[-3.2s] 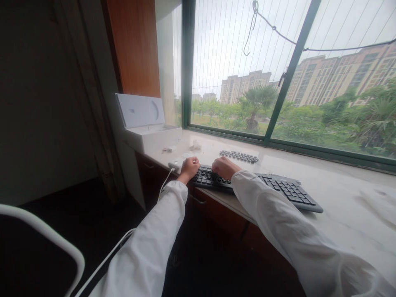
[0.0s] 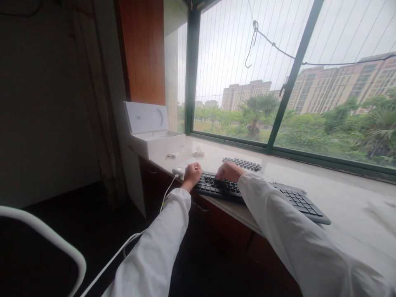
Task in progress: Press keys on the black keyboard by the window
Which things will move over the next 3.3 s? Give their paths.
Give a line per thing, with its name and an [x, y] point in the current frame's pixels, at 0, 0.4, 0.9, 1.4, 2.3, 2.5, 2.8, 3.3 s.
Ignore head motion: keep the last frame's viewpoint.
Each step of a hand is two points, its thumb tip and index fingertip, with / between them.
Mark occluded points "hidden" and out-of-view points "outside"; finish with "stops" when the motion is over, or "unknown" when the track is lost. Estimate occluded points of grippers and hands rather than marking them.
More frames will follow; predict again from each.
left hand: [200, 171]/[199, 172] [200, 172]/[199, 173] [201, 172]/[200, 173] [212, 173]/[208, 174] [220, 178]/[210, 174] stops

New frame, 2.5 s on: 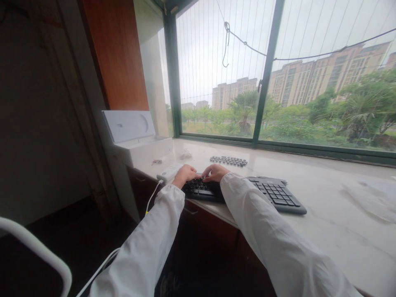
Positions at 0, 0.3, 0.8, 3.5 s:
small black keycap: [201, 179] [200, 179] [200, 178] [210, 168]
left hand: [202, 179]/[193, 177] [202, 179]/[193, 177] [203, 177]/[192, 178] [190, 168]/[184, 169]
right hand: [203, 181]/[202, 177] [202, 180]/[202, 177] [203, 179]/[202, 176] [209, 169]/[209, 171]

